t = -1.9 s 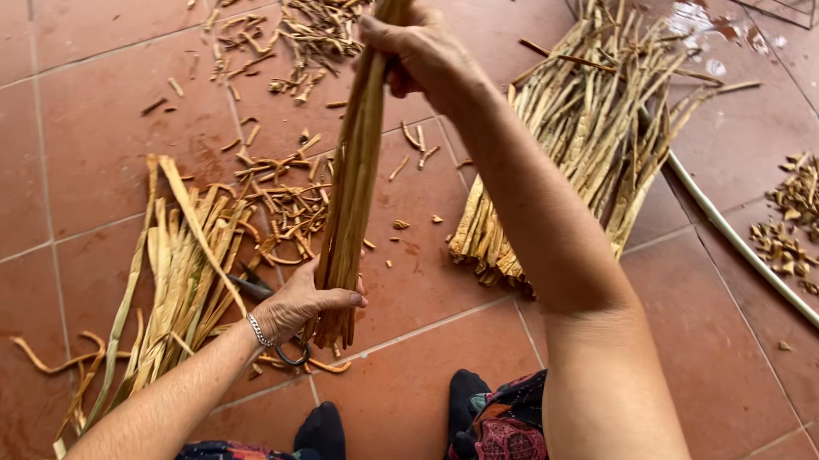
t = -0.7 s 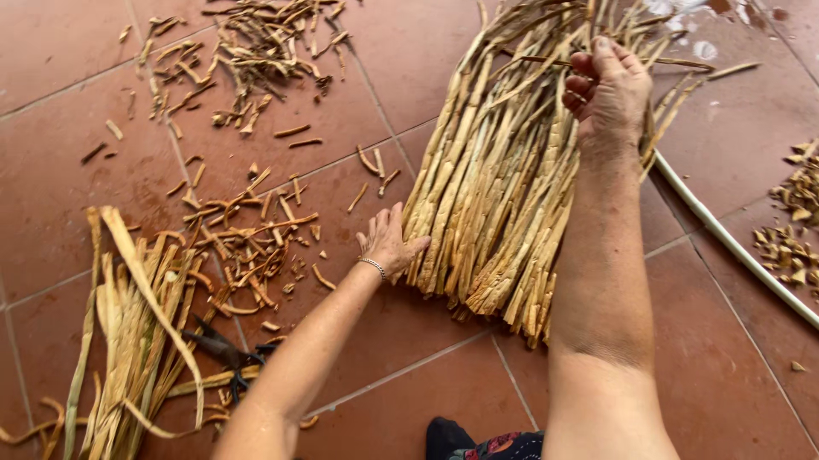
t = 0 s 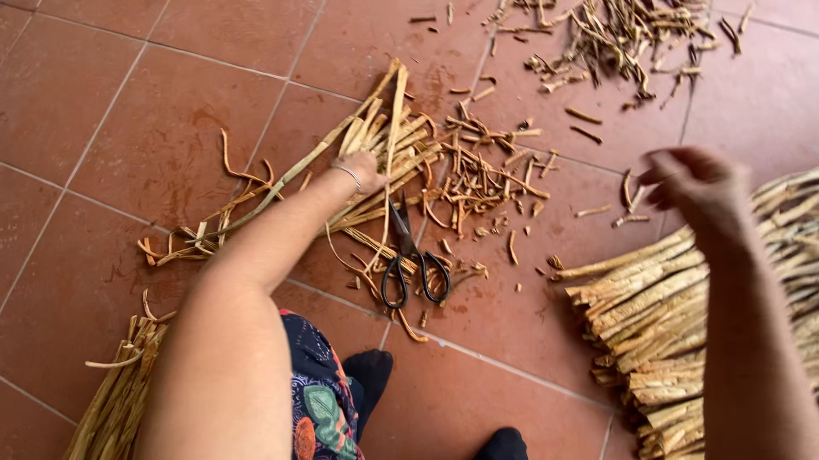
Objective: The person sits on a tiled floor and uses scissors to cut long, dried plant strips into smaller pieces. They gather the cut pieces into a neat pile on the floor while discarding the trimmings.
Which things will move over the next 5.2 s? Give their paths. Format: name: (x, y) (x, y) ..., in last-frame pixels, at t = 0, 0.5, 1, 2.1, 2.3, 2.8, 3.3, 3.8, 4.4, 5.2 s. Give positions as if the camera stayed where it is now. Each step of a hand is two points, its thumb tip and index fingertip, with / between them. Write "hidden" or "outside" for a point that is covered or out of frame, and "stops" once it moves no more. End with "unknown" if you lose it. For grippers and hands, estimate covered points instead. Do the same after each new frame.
bundle of dried plant strips with curled tips: (365, 160) (365, 160) (365, 160) (365, 160) (369, 170) (411, 244) (402, 252) (412, 251) (480, 245) (432, 256)
left hand: (387, 181)/(368, 171) (409, 204)/(408, 192) (377, 229)/(346, 245) (331, 152)/(335, 148) (359, 185)/(366, 186) (369, 281)/(374, 289) (355, 207)/(349, 195) (381, 236)/(383, 233) (288, 275)/(295, 263) (345, 187)/(344, 176)
right hand: (659, 161)/(653, 163) (463, 157)/(461, 159) (613, 144)/(597, 146) (437, 204)/(431, 203) (452, 202)/(444, 196) (466, 204)/(451, 198) (448, 205)/(442, 205) (454, 209)/(444, 206) (542, 171)/(536, 176) (464, 197)/(453, 199)

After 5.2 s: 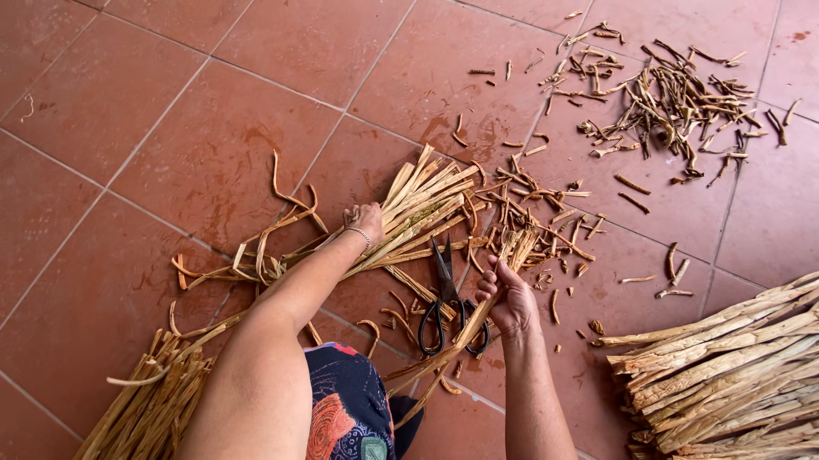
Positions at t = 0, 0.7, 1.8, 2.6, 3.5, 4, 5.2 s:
bundle of dried plant strips with curled tips: (473, 322) (460, 275) (461, 286) (455, 293) (447, 301) (436, 310) (447, 299)
left hand: (374, 228)/(374, 216) (426, 284)/(434, 258) (447, 290)/(447, 267) (448, 273)/(449, 271) (439, 271)/(443, 266) (392, 232)/(384, 215) (457, 265)/(462, 257)
right hand: (502, 260)/(490, 260) (526, 253)/(517, 248) (511, 264)/(501, 259) (507, 263)/(504, 255) (490, 269)/(480, 262) (479, 269)/(470, 277) (497, 258)/(495, 252)

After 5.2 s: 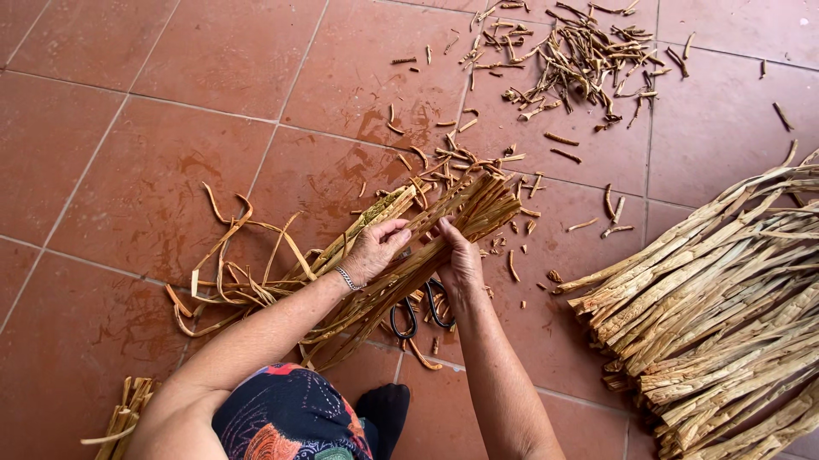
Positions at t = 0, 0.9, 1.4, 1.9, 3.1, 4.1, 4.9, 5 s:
bundle of dried plant strips with curled tips: (409, 271) (557, 141) (564, 117) (575, 77) (384, 256) (365, 193) (349, 189) (347, 189)
black metal scissors: (416, 300) (416, 300) (416, 300) (416, 300) (416, 300) (407, 279) (441, 255) (458, 246)
left hand: (409, 235)/(413, 227) (329, 248)/(322, 240) (389, 194)/(371, 105) (653, 42)/outside (365, 284)/(368, 279) (400, 176)/(401, 175) (390, 154)/(390, 137) (388, 153)/(389, 139)
right hand: (444, 219)/(443, 215) (784, 17)/(748, 39) unknown

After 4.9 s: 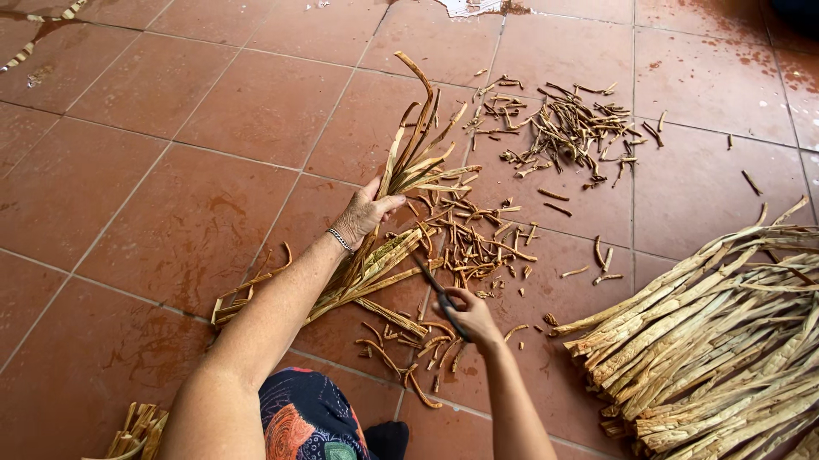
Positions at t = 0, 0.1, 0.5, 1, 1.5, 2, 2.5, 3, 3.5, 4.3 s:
black metal scissors: (442, 296) (457, 286) (459, 251) (467, 246) (476, 239) (478, 239) (472, 244) (469, 241) (486, 228) (495, 232)
left hand: (403, 199)/(402, 187) (401, 198)/(401, 188) (407, 201)/(404, 185) (410, 204)/(408, 189) (413, 216)/(417, 202) (410, 212)/(412, 214) (409, 202)/(407, 207) (413, 207)/(412, 213) (414, 206)/(414, 210) (415, 224)/(419, 213)
right hand: (438, 307)/(450, 291) (454, 298)/(453, 277) (447, 265)/(466, 243) (455, 260)/(460, 246) (462, 248)/(462, 243) (469, 251)/(477, 231) (464, 258)/(472, 237) (463, 250)/(454, 253) (463, 250)/(497, 220) (487, 251)/(504, 231)

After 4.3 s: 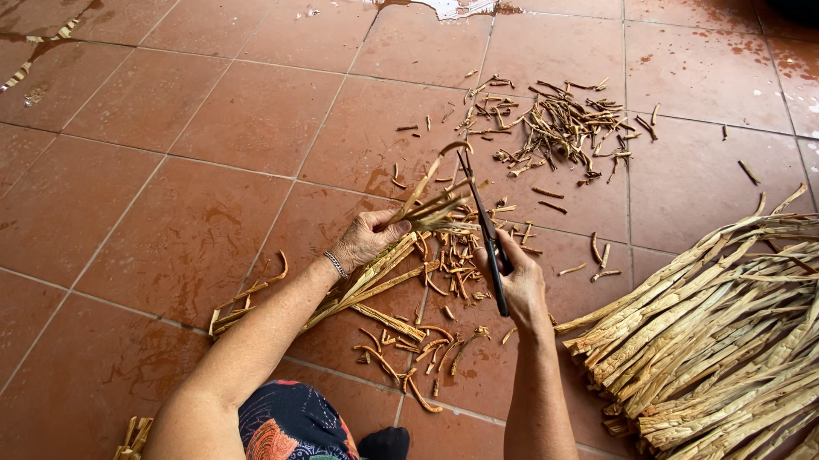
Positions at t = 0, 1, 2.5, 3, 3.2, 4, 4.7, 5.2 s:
bundle of dried plant strips with curled tips: (365, 245) (348, 235) (346, 230) (337, 224) (341, 228) (329, 225) (318, 220) (318, 222)
black metal scissors: (488, 233) (465, 260) (480, 250) (444, 261) (457, 253) (422, 277) (416, 296) (420, 283)
left hand: (408, 229)/(413, 218) (386, 213)/(382, 218) (370, 202)/(363, 218) (353, 192)/(363, 198) (359, 200)/(365, 207) (339, 186)/(342, 197) (320, 172)/(329, 182) (319, 174)/(330, 183)
right hand: (480, 252)/(497, 231) (468, 267)/(452, 260) (475, 257)/(458, 252) (464, 268)/(425, 259) (470, 260)/(436, 255) (438, 279)/(404, 280) (416, 301)/(398, 295) (430, 287)/(402, 291)

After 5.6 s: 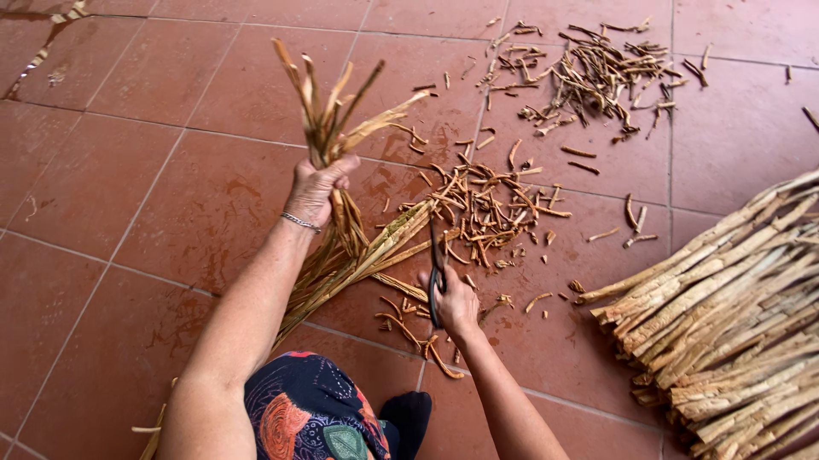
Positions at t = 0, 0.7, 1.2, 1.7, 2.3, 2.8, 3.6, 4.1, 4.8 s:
bundle of dried plant strips with curled tips: (337, 198) (343, 148) (407, 140) (351, 165) outside outside outside hidden hidden
black metal scissors: (436, 268) (423, 288) (414, 295) (414, 295) (414, 295) (414, 295) (414, 295) (414, 295) (425, 283)
left hand: (351, 159)/(348, 152) (370, 103)/(365, 97) (415, 22)/(402, 45) outside outside (556, 284)/(566, 259) (439, 273)/(444, 260) (348, 224)/(345, 217) (366, 286)/(356, 249)
right hand: (424, 276)/(438, 279) (409, 319)/(447, 298) (390, 258)/(460, 176) (405, 254)/(412, 215) outside outside outside (648, 288)/(645, 264) (444, 313)/(447, 293)

